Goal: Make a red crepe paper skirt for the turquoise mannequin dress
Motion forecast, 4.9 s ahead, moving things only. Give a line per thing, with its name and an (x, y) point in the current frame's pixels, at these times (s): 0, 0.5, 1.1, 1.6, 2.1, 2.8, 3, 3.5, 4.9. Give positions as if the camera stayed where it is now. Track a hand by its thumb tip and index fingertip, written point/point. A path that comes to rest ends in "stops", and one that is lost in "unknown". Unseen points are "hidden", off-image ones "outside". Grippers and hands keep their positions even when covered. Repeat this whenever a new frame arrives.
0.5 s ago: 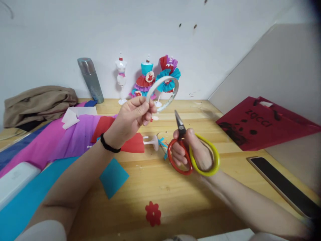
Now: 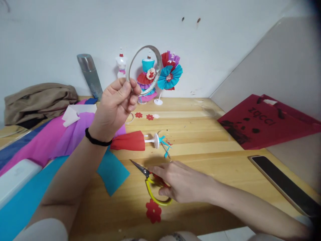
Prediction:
white tape roll: (144, 71) (145, 73) (148, 81) (155, 105) (153, 114) (158, 113) (158, 114) (160, 115) (142, 95)
left hand: (129, 79)/(132, 86) (134, 80)/(134, 87) (141, 85)/(139, 92) (156, 111)/(152, 115) (151, 115)/(153, 114) (149, 113)/(147, 117) (149, 116)/(146, 118) (147, 114)/(146, 116) (135, 98)/(129, 102)
right hand: (159, 185)/(154, 182) (147, 134)/(148, 139) (151, 132)/(151, 136) (161, 119)/(168, 128) (160, 113)/(161, 119) (164, 112)/(167, 120) (164, 113)/(166, 121) (172, 109)/(167, 116) unknown

